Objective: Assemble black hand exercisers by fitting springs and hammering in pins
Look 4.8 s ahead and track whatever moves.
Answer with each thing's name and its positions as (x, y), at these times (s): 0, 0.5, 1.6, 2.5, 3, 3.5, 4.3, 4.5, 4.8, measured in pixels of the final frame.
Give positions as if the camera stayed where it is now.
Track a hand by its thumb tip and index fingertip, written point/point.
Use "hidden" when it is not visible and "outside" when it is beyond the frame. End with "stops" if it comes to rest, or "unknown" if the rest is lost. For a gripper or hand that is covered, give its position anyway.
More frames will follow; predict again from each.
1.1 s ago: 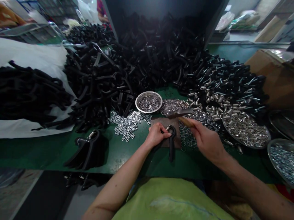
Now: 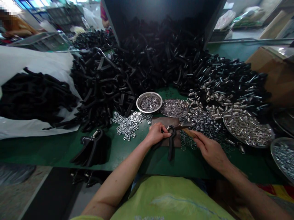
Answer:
wooden-handled hammer: (203, 142) (199, 150) (215, 132) (225, 129) (222, 137) stops
black hand exerciser: (170, 138) (167, 139) (85, 147) stops
black exerciser handle with adjuster: hidden hidden hidden (151, 57) (148, 119) (133, 130) (147, 135) (147, 139) (155, 141)
silver coil spring: hidden hidden hidden hidden hidden (184, 100) (171, 136) (168, 136) (170, 131)
left hand: (170, 135)/(167, 134) (162, 143)/(161, 141) (82, 143)/(79, 142) (154, 59)/(153, 59) (155, 124)/(150, 119) (139, 127)/(139, 126) (160, 135)/(159, 132) (163, 139)/(163, 137) (166, 141)/(164, 139)
right hand: (195, 139)/(189, 132) (193, 145)/(186, 135) (207, 131)/(206, 124) (199, 120)/(196, 117) (188, 104)/(185, 106) (184, 102)/(182, 98) (168, 139)/(168, 135) (164, 138)/(164, 138) (166, 135)/(167, 132)

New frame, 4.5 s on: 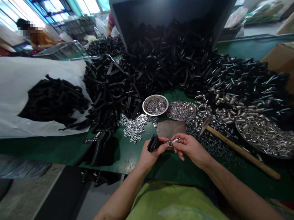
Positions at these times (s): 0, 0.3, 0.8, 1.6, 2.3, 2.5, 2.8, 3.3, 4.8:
black exerciser handle with adjuster: (153, 144) (162, 145) (171, 145) (165, 142) (170, 145) (171, 144) (174, 142) (166, 141) (167, 139)
silver coil spring: (175, 141) (177, 136) (179, 137) (164, 131) (169, 127) (173, 128) (174, 131) (170, 130) (162, 126)
left hand: (170, 145)/(170, 142) (172, 146)/(171, 144) (183, 145)/(180, 145) (169, 136)/(171, 143) (170, 127)/(177, 138) (173, 130)/(177, 141) (177, 132)/(177, 140) (170, 129)/(174, 138) (165, 131)/(167, 134)
right hand: (171, 143)/(171, 143) (173, 140)/(174, 137) (177, 139)/(176, 136) (180, 112)/(178, 112) (173, 133)/(171, 135) (175, 132)/(172, 131) (179, 128)/(176, 131) (184, 135)/(184, 136) (173, 133)/(174, 138)

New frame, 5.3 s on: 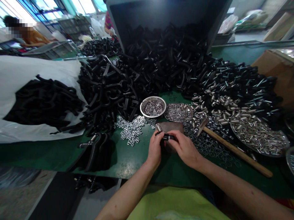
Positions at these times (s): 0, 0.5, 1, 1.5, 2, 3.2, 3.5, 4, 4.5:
silver coil spring: (159, 128) (163, 122) (173, 132) (173, 133) hidden (169, 128) (163, 127) (169, 128) (174, 136)
left hand: (163, 133)/(164, 135) (169, 136)/(158, 131) (171, 149)/(167, 135) (173, 149)/(167, 136) (173, 148)/(167, 137) (160, 129)/(162, 129) (155, 129)/(163, 132) (169, 137)/(167, 130) (173, 151)/(168, 137)
right hand: (170, 138)/(167, 134) (172, 130)/(171, 135) (158, 106)/(158, 109) (162, 112)/(159, 110) (169, 135)/(165, 135) (175, 115)/(174, 114) (170, 132)/(169, 134) (171, 135)/(169, 135) (198, 134)/(197, 130)

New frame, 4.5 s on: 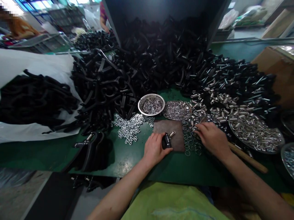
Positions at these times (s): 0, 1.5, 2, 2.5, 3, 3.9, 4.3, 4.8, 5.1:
wooden-handled hammer: (230, 146) (234, 142) (237, 147) stops
black exerciser handle with adjuster: (166, 141) (163, 137) (178, 142) (178, 147) (172, 151) (174, 151) (173, 157) (169, 150) (169, 150)
black hooked exerciser handle: hidden hidden hidden (118, 77) (154, 143) (161, 144) (160, 149) (157, 147) (157, 147)
silver coil spring: (172, 134) (167, 128) (167, 128) (168, 129) (169, 129) (171, 139) (170, 141) (166, 135) (166, 135)
left hand: (172, 149)/(166, 135) (172, 142)/(160, 132) (154, 118)/(154, 113) (129, 86)/(122, 81) (170, 148)/(163, 137) (173, 154)/(161, 125) (172, 158)/(163, 136) (161, 126)/(160, 120) (150, 107)/(151, 106)
right hand: (196, 132)/(196, 128) (217, 130)/(218, 122) (176, 133)/(174, 131) (175, 135)/(173, 135) (172, 133)/(169, 135) (168, 140)/(167, 146) (166, 145)/(168, 146) (165, 124)/(167, 125) (155, 105)/(155, 107)

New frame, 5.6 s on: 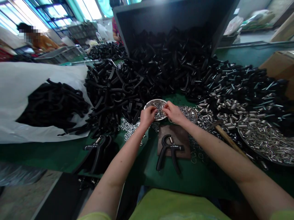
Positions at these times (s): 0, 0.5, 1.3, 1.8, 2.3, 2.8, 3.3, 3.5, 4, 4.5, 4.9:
wooden-handled hammer: (237, 148) (237, 148) (238, 149) (208, 147) (206, 168) (212, 165) (230, 157) (248, 154) (236, 146) stops
black exerciser handle with adjuster: (175, 156) (175, 156) (175, 156) (175, 156) (173, 157) (174, 156) (174, 153) (162, 144) (166, 146) stops
black hooked exerciser handle: (163, 152) (163, 151) (165, 149) (164, 149) (163, 149) (163, 149) (162, 147) (172, 153) (178, 152) stops
left hand: (156, 111)/(157, 110) (168, 146)/(168, 148) (168, 151)/(171, 145) (164, 153)/(170, 144) (164, 153)/(163, 152) (163, 153)/(162, 151) (166, 152)/(164, 143) (173, 150)/(173, 146) (174, 133)/(176, 131) (179, 114)/(178, 116) (176, 113)/(176, 112)
right hand: (163, 110)/(163, 110) (172, 134)/(168, 131) (225, 139)/(228, 138) (196, 138)/(191, 129) (201, 158)/(196, 150) (200, 155)/(194, 142) (209, 142)/(208, 131) (226, 135)/(224, 126) (182, 117)/(181, 116) (182, 113)/(182, 113) (184, 114)/(183, 114)

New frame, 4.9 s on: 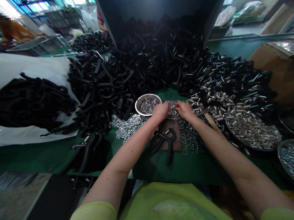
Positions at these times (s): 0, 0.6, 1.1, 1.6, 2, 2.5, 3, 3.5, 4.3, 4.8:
wooden-handled hammer: (221, 135) (221, 135) (221, 135) (221, 135) (214, 134) (197, 145) (193, 149) (197, 154) (204, 169) (198, 149)
left hand: (167, 107)/(167, 106) (165, 114)/(165, 115) (164, 138)/(165, 138) (167, 138)/(167, 138) (167, 139)/(166, 138) (167, 139)/(167, 139) (168, 141)/(167, 140) (168, 141)/(167, 140) (161, 148)/(161, 147) (162, 148)/(160, 147)
right hand: (176, 108)/(174, 108) (171, 129)/(170, 130) (170, 130)/(168, 129) (213, 132)/(217, 125) (213, 131)/(210, 118) (195, 143)/(189, 128) (191, 145)/(185, 134) (193, 150)/(187, 138) (197, 162)/(187, 146) (193, 144)/(188, 133)

